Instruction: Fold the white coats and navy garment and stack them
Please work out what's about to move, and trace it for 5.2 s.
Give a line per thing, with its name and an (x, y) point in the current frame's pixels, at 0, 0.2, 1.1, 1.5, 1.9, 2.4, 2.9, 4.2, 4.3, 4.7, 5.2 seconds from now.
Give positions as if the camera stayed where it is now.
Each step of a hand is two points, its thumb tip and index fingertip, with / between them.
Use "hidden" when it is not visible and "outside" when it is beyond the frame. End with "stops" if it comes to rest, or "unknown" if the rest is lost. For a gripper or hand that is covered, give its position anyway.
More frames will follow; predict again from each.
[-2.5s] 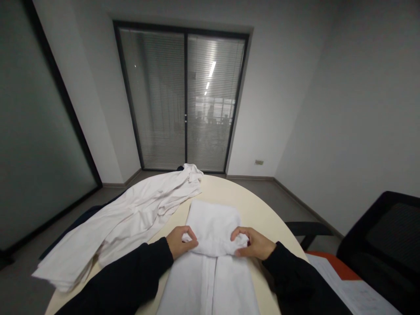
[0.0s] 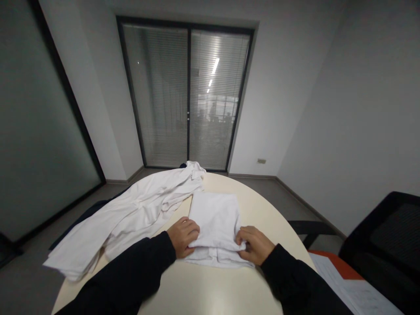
white coat (folded one): (215, 228) (215, 228) (215, 229) (215, 230) (216, 230) (215, 231) (215, 231) (221, 243) stops
left hand: (195, 246)/(196, 241) (193, 247)/(197, 242) (196, 251)/(198, 246) (194, 250)/(196, 249) (200, 254)/(198, 254) (200, 257)/(198, 256) (202, 255)/(202, 253) (202, 291)/(224, 271) (202, 292)/(225, 272) (201, 295)/(226, 272) (208, 302)/(225, 272)
right hand: (245, 251)/(240, 246) (245, 251)/(240, 246) (238, 260)/(229, 252) (233, 260)/(228, 258) (233, 264)/(224, 261) (230, 264)/(223, 261) (232, 263)/(221, 261) (236, 209)/(233, 202) (236, 207)/(232, 203) (238, 206)/(232, 205) (220, 230)/(216, 210)

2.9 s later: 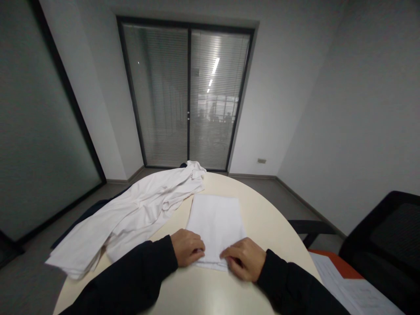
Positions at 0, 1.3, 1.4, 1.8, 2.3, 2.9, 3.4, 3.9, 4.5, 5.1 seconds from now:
white coat (folded one): (215, 230) (221, 242) (221, 242) (221, 242) (223, 243) (216, 246) (217, 245) (219, 238) (214, 237) (214, 228)
left hand: (203, 254)/(202, 251) (203, 288)/(224, 269) (202, 290)/(225, 270) (201, 293)/(226, 270) (209, 300)/(226, 271) (200, 220)/(201, 210) (195, 218)/(191, 208) (198, 216)/(187, 201) (198, 221)/(198, 202) (196, 214)/(198, 207)
right hand: (232, 262)/(221, 259) (236, 208)/(233, 201) (236, 206)/(232, 202) (238, 205)/(233, 204) (221, 229)/(217, 209) (223, 223)/(221, 207) (232, 212)/(237, 198) (234, 204)/(234, 198) (232, 225)/(228, 203) (232, 221)/(226, 210)

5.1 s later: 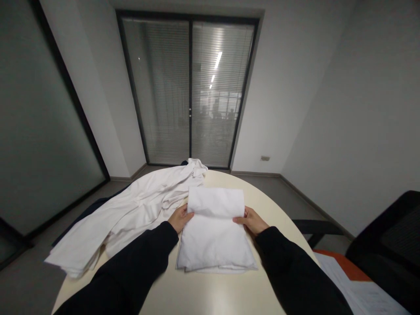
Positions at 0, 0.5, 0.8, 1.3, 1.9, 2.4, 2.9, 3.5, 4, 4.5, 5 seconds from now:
left hand: (197, 215)/(199, 206) (197, 217)/(197, 211) (197, 221)/(198, 212) (195, 218)/(198, 211) (193, 216)/(196, 209) (190, 216)/(194, 210) (191, 215)/(194, 210) (189, 208)/(195, 206) (193, 210)/(192, 205) (188, 204)/(190, 200) (191, 206)/(188, 199)
right hand: (234, 222)/(228, 210) (235, 218)/(230, 209) (234, 219)/(230, 212) (234, 218)/(231, 210) (236, 215)/(228, 212) (209, 240)/(208, 237) (206, 249)/(205, 246) (205, 250)/(205, 246) (221, 219)/(218, 217) (230, 211)/(229, 208) (232, 207)/(230, 210)

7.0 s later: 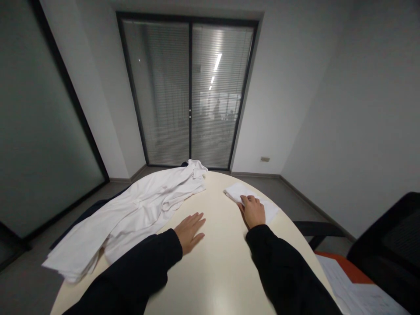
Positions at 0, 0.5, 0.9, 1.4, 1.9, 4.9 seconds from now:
white coat (folded one): (250, 200) (257, 200) stops
white coat (loose, crumpled one): (135, 210) (135, 210) (135, 210) (134, 210) (143, 218) (199, 217)
left hand: (202, 235)/(206, 221) (202, 234)/(206, 221) (191, 212)/(193, 202) (170, 190)/(171, 188) (202, 208)/(203, 209) unknown
right hand: (240, 202)/(242, 197) (234, 204)/(240, 196) (236, 204)/(238, 195) (235, 205)/(235, 199) (232, 207)/(230, 196) (244, 193)/(238, 194)

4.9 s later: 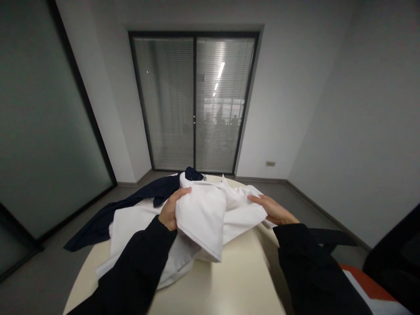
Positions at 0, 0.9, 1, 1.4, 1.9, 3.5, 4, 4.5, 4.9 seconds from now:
white coat (loose, crumpled one): (205, 220) (213, 231) (216, 231) (217, 239) (215, 233) (211, 224) (212, 226) (215, 230) (217, 219)
right hand: (247, 198)/(242, 199) (254, 208)/(246, 203) unknown

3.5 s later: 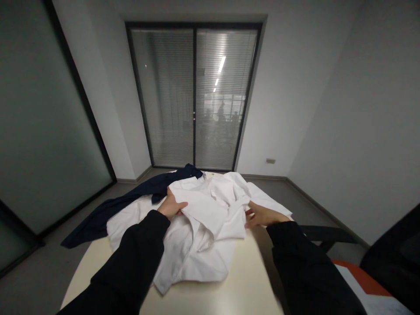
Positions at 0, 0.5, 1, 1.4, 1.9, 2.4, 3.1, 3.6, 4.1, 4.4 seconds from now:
white coat (loose, crumpled one): (207, 220) (207, 223) (211, 227) (213, 215) (210, 215) (209, 216) (207, 221) (207, 224) (208, 234) (209, 240)
right hand: (248, 228)/(240, 206) (242, 216)/(235, 195) (246, 212)/(251, 194) (260, 211)/(259, 198) (235, 223)/(234, 216) (222, 235)/(219, 234) (236, 255)/(228, 245) (233, 260)/(229, 257) (238, 305)/(226, 285) outside

